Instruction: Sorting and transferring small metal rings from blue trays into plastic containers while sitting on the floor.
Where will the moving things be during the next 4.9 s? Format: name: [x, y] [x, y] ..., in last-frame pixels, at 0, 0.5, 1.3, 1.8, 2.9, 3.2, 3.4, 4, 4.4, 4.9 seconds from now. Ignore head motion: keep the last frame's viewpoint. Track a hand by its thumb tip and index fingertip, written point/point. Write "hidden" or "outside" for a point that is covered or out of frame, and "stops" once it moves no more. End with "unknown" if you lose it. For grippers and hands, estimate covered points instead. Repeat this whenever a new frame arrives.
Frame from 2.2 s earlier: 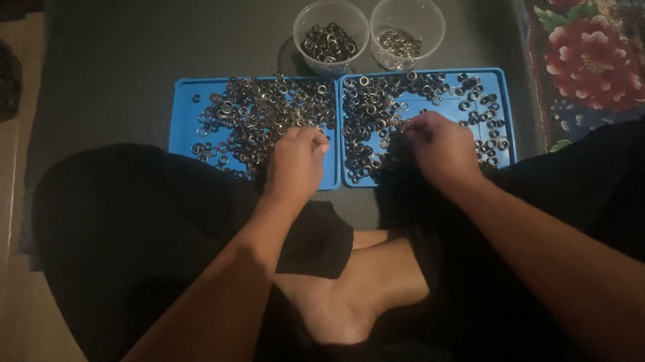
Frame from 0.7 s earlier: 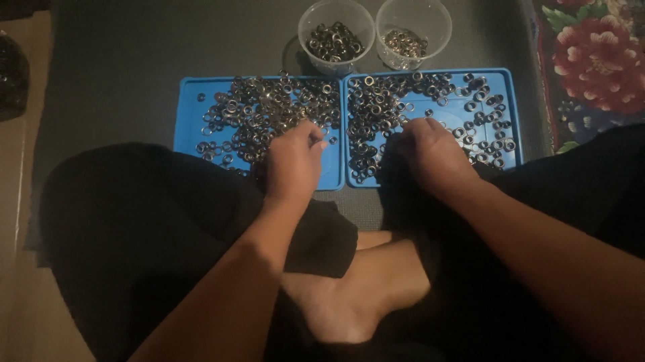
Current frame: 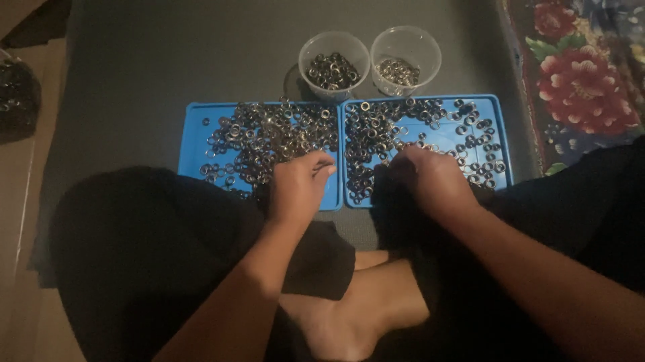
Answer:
bunch of small metal rings: [319, 167] [316, 163] [322, 169] [394, 70] hidden hidden hidden hidden hidden hidden
left hand: [331, 170]/[331, 161] [330, 165]/[331, 158] [338, 171]/[341, 161] [411, 71]/[405, 67] [313, 180]/[315, 166] [312, 176]/[313, 172] [314, 176]/[313, 172] [310, 166]/[312, 152] [324, 169]/[319, 164] [322, 180]/[316, 169]
right hand: [406, 173]/[395, 164] [418, 156]/[408, 145] [427, 97]/[422, 88] [428, 161]/[420, 153] [410, 180]/[398, 161] [414, 178]/[404, 163] [415, 176]/[404, 166] [420, 168]/[410, 155] [420, 172]/[405, 162] [421, 169]/[405, 159]

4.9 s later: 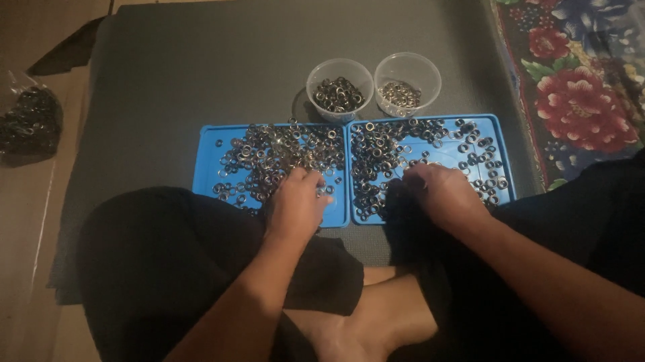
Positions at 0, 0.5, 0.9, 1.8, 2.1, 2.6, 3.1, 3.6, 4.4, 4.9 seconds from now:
left hand: [326, 199]/[320, 189] [322, 194]/[319, 188] [317, 185]/[319, 179] [318, 187]/[325, 181] [323, 184]/[319, 182] [319, 191]/[323, 183] [322, 203]/[320, 193] [320, 194]/[317, 193] [307, 181]/[317, 178] [331, 205]/[328, 196]
right hand: [421, 188]/[406, 178] [421, 187]/[406, 183] [419, 189]/[406, 180] [419, 186]/[405, 173] [415, 188]/[404, 177] [415, 186]/[407, 176] [412, 190]/[406, 181] [413, 193]/[405, 186] [429, 167]/[423, 167] [411, 197]/[401, 187]

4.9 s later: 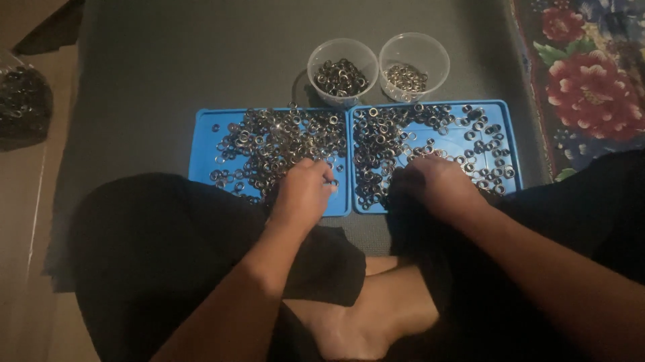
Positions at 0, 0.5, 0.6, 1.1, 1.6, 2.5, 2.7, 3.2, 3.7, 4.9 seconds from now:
bunch of small metal rings: hidden [444, 156] [427, 152] [411, 155] [403, 153] hidden hidden hidden hidden hidden
bunch of small metal rings: [305, 166] [307, 168] [315, 170] [314, 171] [316, 171] [290, 158] [300, 159] hidden hidden hidden
left hand: [332, 191]/[329, 182] [318, 170]/[314, 168] [324, 172]/[320, 169] [324, 174]/[318, 169] [326, 175]/[319, 170] [307, 154]/[297, 155] [314, 157]/[308, 158] [334, 170]/[329, 164] [340, 180]/[332, 171] [307, 162]/[307, 163]
right hand: [414, 184]/[404, 173] [437, 163]/[439, 152] [427, 159]/[431, 149] [412, 161]/[415, 153] [408, 162]/[406, 153] [425, 163]/[427, 162] [423, 165]/[423, 163] [411, 171]/[412, 170] stops

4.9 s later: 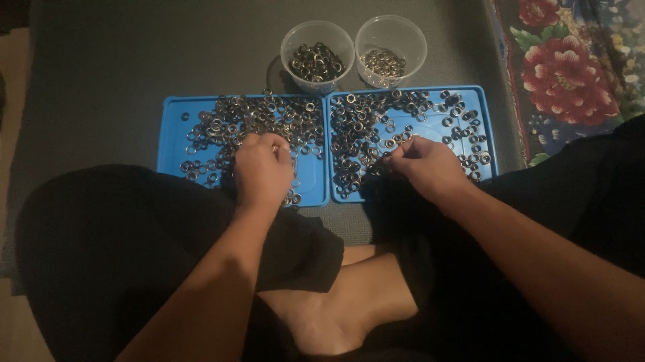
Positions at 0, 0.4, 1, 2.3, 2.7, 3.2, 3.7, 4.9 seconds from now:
bunch of small metal rings: hidden hidden hidden [404, 154] [400, 158] [408, 139] [403, 57] hidden
bunch of small metal rings: hidden hidden [274, 151] [297, 155] [296, 156] [297, 152] [294, 150] [384, 42]
left hand: [284, 151]/[284, 152] [296, 162]/[289, 156] [283, 152]/[279, 152] [306, 164]/[304, 154] [306, 163]/[307, 156] [309, 158]/[307, 152] [309, 154]/[306, 149] [392, 51]/[385, 50]
right hand: [390, 163]/[389, 160] [391, 162]/[390, 161] [393, 161]/[391, 160] [402, 162]/[404, 155] [401, 169]/[395, 156] [408, 148]/[409, 137] [397, 66]/[398, 59] [413, 151]/[407, 145]

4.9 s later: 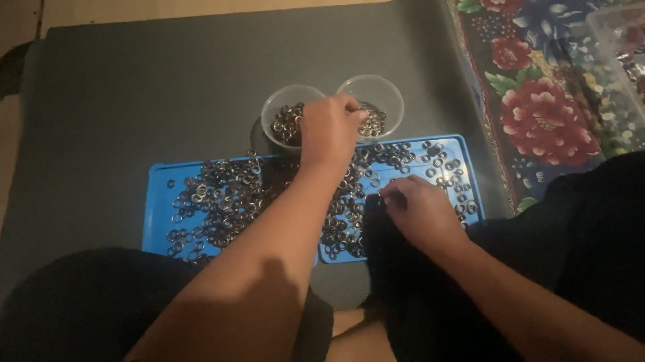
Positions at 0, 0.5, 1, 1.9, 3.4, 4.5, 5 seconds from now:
left hand: [363, 116]/[357, 115] [295, 214]/[288, 210] [290, 235]/[288, 226] [274, 216]/[281, 224] [275, 217]/[280, 213] [278, 232]/[280, 216] [265, 202]/[272, 203]
right hand: [392, 202]/[385, 196] [387, 210]/[379, 200] [396, 211]/[381, 206] [376, 191]/[375, 187] [387, 206]/[379, 193] [396, 199]/[386, 190] [390, 195]/[382, 186]

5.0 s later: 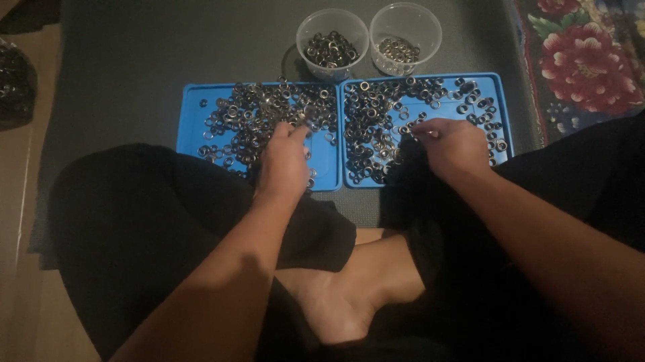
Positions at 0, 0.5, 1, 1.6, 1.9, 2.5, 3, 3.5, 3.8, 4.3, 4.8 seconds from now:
left hand: [301, 131]/[306, 136] [295, 150]/[305, 143] [294, 146]/[304, 135] [305, 155]/[299, 151] [287, 144]/[280, 136] [309, 162]/[309, 158] [310, 161]/[307, 156] [306, 152]/[306, 147] [307, 154]/[303, 153] [303, 151]/[304, 151] [314, 163]/[316, 157]
right hand: [428, 138]/[420, 129] [450, 138]/[450, 139] [415, 145]/[406, 139] [420, 145]/[411, 136] [437, 130]/[436, 124] [426, 152]/[420, 150] [423, 154]/[422, 147] [421, 155]/[415, 151] [434, 145]/[428, 142] [440, 142]/[430, 144] [405, 158]/[403, 152]

